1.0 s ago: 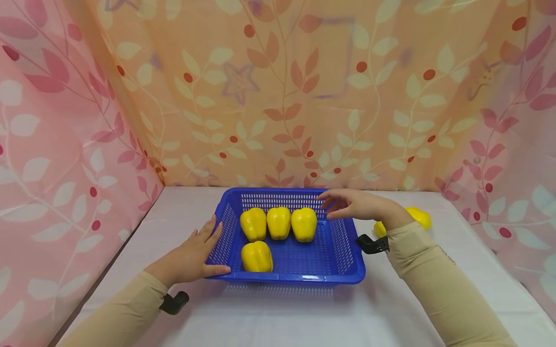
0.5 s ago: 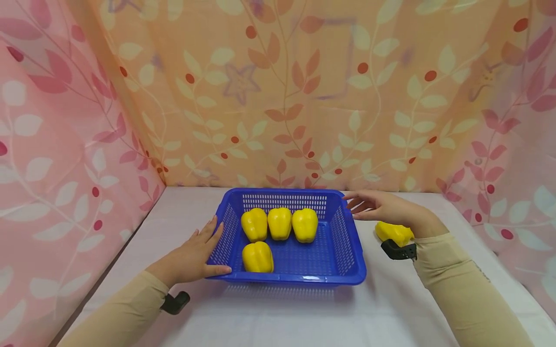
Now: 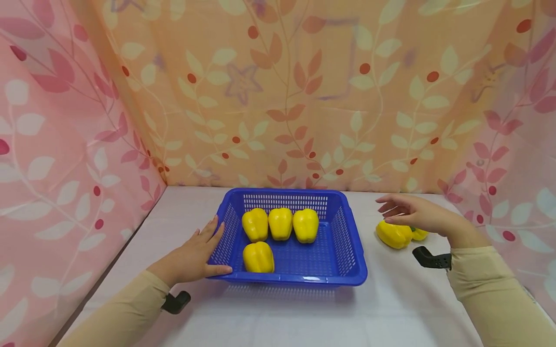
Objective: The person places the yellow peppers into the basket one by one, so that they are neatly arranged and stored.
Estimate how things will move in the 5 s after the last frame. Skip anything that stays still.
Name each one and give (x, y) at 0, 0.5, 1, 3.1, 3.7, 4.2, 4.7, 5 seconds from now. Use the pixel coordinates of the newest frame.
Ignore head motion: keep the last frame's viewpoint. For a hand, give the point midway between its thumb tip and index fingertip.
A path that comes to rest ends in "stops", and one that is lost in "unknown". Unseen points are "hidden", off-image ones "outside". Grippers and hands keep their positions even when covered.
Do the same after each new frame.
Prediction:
yellow bell pepper: (394, 233) (394, 233) (394, 233) (392, 231) (385, 233) (381, 234) stops
right hand: (381, 214) (396, 220) (405, 225) (402, 230) (390, 229) (381, 231) (376, 230) (373, 230)

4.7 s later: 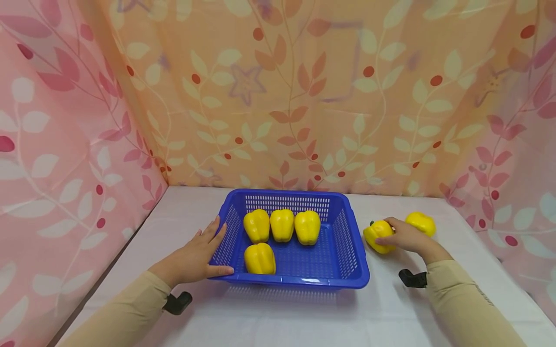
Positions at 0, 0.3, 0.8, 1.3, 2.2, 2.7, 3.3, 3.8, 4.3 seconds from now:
yellow bell pepper: (381, 237) (380, 238) (381, 241) (383, 237) (379, 207) (353, 208) (321, 219) (303, 228) (291, 237)
right hand: (378, 233) (375, 233) (378, 237) (381, 232) (378, 204) (351, 204) (318, 215) (298, 224) (286, 235)

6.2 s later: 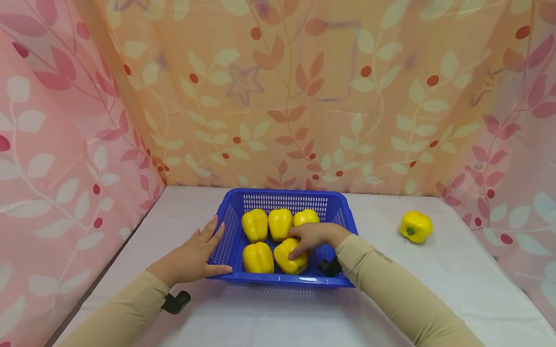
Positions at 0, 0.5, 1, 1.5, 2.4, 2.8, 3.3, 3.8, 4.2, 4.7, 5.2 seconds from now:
right hand: (286, 252) (286, 253) (286, 251) (291, 240) (320, 211) (343, 203) (376, 199) (404, 199) (416, 205) (413, 211) (411, 217)

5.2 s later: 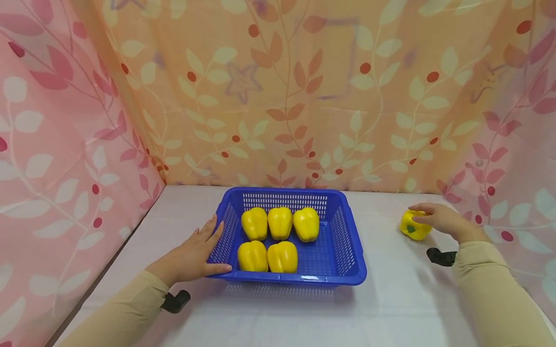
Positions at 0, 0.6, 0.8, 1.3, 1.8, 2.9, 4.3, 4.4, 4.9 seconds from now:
yellow bell pepper: (416, 225) (414, 225) (415, 227) (414, 231) (415, 234) (413, 240) (396, 213) (392, 212) (364, 210)
right hand: (411, 215) (413, 217) (414, 217) (413, 222) (409, 225) (411, 234) (400, 207) (396, 206) (366, 204)

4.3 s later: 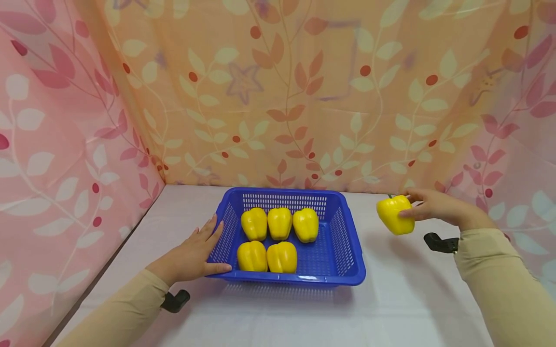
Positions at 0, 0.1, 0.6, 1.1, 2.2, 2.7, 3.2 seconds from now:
yellow bell pepper: (395, 214) (392, 213) (364, 211) (338, 215) (311, 238) (311, 248) (312, 256)
right hand: (399, 208) (395, 207) (365, 205) (338, 209) (310, 232) (310, 241) (313, 249)

